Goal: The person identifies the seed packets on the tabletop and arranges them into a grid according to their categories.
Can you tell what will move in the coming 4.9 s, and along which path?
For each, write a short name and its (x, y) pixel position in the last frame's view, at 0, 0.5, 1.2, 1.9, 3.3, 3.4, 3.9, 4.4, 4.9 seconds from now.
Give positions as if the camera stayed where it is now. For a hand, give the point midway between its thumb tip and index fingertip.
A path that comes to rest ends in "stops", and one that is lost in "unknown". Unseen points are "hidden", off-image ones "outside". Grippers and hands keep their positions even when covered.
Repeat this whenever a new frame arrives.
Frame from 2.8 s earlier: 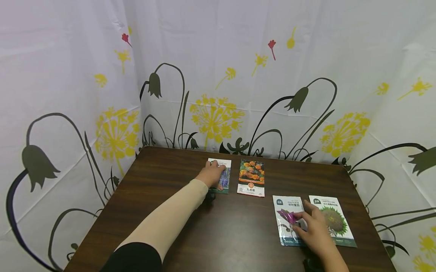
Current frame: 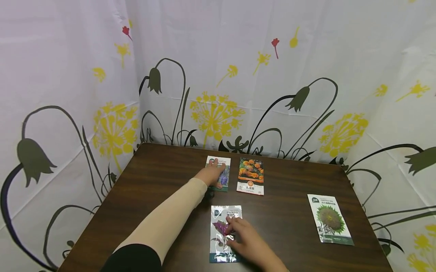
seed packet with purple flower: (225, 233) (219, 228) (212, 223) stops
right hand: (218, 235) (212, 232) (205, 228) (209, 223) (299, 198) (304, 199) (311, 205) (309, 205) (307, 205)

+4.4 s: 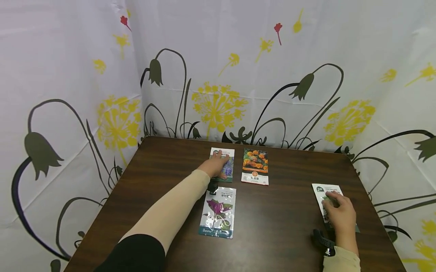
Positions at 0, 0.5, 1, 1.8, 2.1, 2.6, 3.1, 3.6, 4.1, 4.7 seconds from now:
seed packet with green sunflower: (334, 208) (332, 206) (330, 206) (323, 207) (320, 208) (314, 209) (308, 210) (300, 211) (292, 212) (287, 211)
right hand: (314, 195) (312, 195) (309, 195) (306, 197) (302, 198) (297, 200) (290, 201) (282, 202) (275, 203) (269, 202)

